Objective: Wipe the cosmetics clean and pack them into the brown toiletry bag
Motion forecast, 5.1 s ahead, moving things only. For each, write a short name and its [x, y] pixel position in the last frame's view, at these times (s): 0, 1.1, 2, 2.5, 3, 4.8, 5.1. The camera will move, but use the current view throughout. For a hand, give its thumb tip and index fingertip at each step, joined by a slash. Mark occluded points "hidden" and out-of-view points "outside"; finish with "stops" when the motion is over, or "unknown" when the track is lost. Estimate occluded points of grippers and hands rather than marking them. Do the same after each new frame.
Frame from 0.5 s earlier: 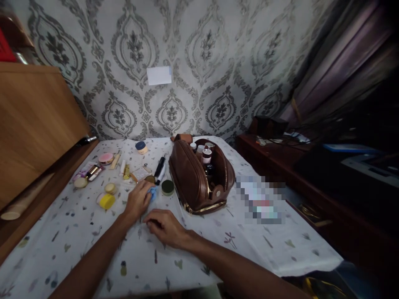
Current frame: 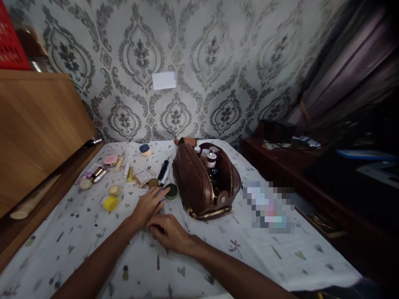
small blue cloth: [161, 199] [167, 191] [166, 191] [150, 211] [139, 224] hidden hidden
left hand: [163, 199]/[170, 190] [173, 198]/[175, 186] [172, 199]/[174, 188] [149, 214]/[153, 206] [138, 227]/[143, 226] unknown
right hand: [154, 230]/[144, 231] [150, 239]/[143, 237] [152, 233]/[144, 235] [152, 240]/[145, 243] [147, 237]/[142, 238] [143, 231]/[135, 226] [143, 230]/[136, 226]

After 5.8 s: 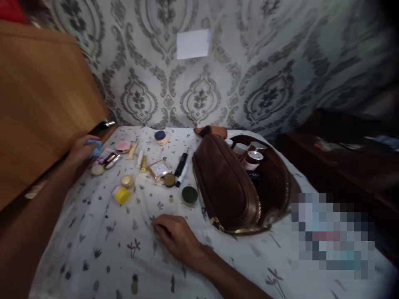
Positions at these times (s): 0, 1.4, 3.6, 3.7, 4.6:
small blue cloth: [95, 148] hidden hidden hidden [171, 205]
shiny gold bottle: [143, 164] [143, 164] [154, 226] [155, 223] [165, 212]
right hand: [157, 229]/[147, 229] [156, 230]/[146, 232] [152, 228]/[155, 218] [154, 226]/[156, 217] [164, 216]/[163, 216]

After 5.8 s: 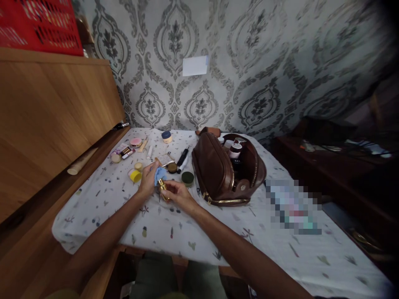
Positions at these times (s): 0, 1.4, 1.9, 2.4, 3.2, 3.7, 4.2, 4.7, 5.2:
small blue cloth: [160, 174] [168, 176] [162, 174] [177, 184] [226, 178] [220, 181] [220, 181] stops
shiny gold bottle: [163, 189] [175, 171] [169, 174] [185, 188] [252, 169] [242, 177] stops
left hand: [159, 161]/[159, 169] [175, 177]/[174, 173] [171, 174]/[171, 170] [185, 177]/[182, 181] [228, 187]/[239, 187] [218, 189]/[236, 189] [220, 189]/[236, 189] stops
right hand: [161, 191]/[160, 184] [168, 182]/[173, 172] [170, 181]/[170, 172] [191, 176]/[190, 176] [251, 164]/[252, 163] [251, 170]/[250, 172] [246, 172]/[244, 173] [248, 169]/[244, 173] [268, 183]/[260, 187]

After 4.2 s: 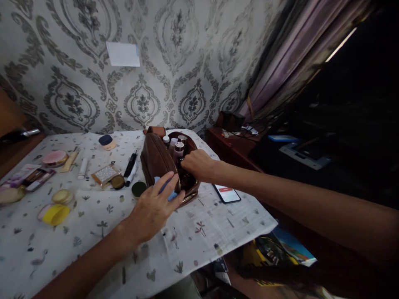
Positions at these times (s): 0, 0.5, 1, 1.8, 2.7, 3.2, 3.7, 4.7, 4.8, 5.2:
small blue cloth: [166, 189] [166, 189] [164, 187] hidden hidden outside outside [24, 173] [37, 172] [107, 202]
foundation bottle with gold cap: [34, 176] [34, 176] [34, 176] [34, 176] [34, 176] [34, 176] [36, 178] [40, 184] [59, 179] [118, 197]
left hand: [168, 197]/[182, 192] [168, 198]/[182, 192] [170, 199]/[182, 192] [101, 205]/[114, 194] [53, 205]/[56, 209] [23, 180]/[28, 177] unknown
right hand: [189, 169]/[188, 170] [190, 167]/[188, 170] [206, 177]/[201, 181] [196, 183]/[179, 179] [112, 216]/[104, 216] [114, 216]/[108, 217] [116, 216]/[108, 218] [116, 217]/[108, 219] [112, 217]/[107, 215] [114, 207]/[117, 205]

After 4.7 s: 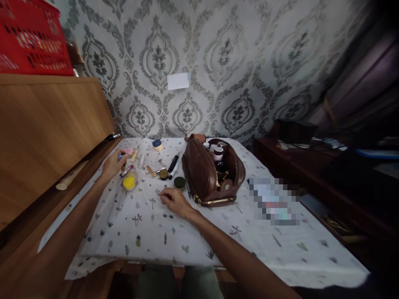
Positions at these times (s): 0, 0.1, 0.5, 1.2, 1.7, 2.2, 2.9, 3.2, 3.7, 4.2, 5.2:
small blue cloth: [120, 157] [128, 156] [161, 184] [156, 188] [158, 186] [165, 186] [158, 191] [162, 185] [163, 186] [160, 189] [161, 190]
foundation bottle with gold cap: [124, 165] [135, 163] [166, 184] [167, 184] [171, 183] [172, 184] [169, 186] [173, 182] stops
left hand: [128, 155]/[127, 154] [134, 153]/[136, 151] [163, 174]/[164, 174] [158, 173]/[157, 183] [157, 172]/[160, 179] [169, 185]/[169, 185] [162, 177]/[162, 183] [170, 188]/[168, 180] [170, 190]/[172, 184] [169, 187]/[169, 185] [170, 190]/[171, 185]
right hand: [163, 198]/[158, 197] [161, 197]/[158, 194] [166, 187]/[166, 189] [164, 189]/[166, 181] [170, 181]/[170, 183] [168, 184]/[172, 189] [163, 191]/[165, 183] [166, 186]/[169, 184] [173, 178]/[172, 181] [175, 177]/[177, 182] [178, 175]/[175, 178]

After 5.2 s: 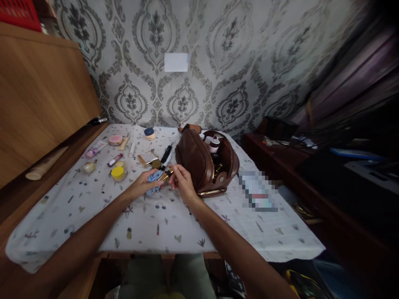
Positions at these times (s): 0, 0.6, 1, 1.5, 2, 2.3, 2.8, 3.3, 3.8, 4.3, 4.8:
small blue cloth: [154, 180] [153, 180] [156, 177] [154, 178] [154, 178] [154, 177] [152, 176] [148, 178] [148, 177] [146, 178] [150, 178]
foundation bottle with gold cap: [166, 174] [167, 175] [168, 175] [166, 174] [166, 173] [164, 171] [159, 181] [156, 184] [159, 185] [157, 184] [156, 190]
left hand: [164, 181]/[164, 175] [163, 181]/[163, 177] [164, 184]/[164, 171] [163, 180]/[165, 174] [164, 181]/[163, 173] [163, 177]/[159, 176] [154, 169]/[157, 168] [153, 166]/[151, 175] stops
right hand: [174, 165]/[168, 168] [171, 167]/[172, 173] [168, 170]/[172, 175] [169, 170]/[169, 168] [166, 171]/[170, 173] [162, 174]/[164, 176] [155, 183]/[158, 182] [150, 194]/[158, 185] [153, 186]/[153, 186] [157, 183]/[154, 185] [155, 190]/[152, 189]

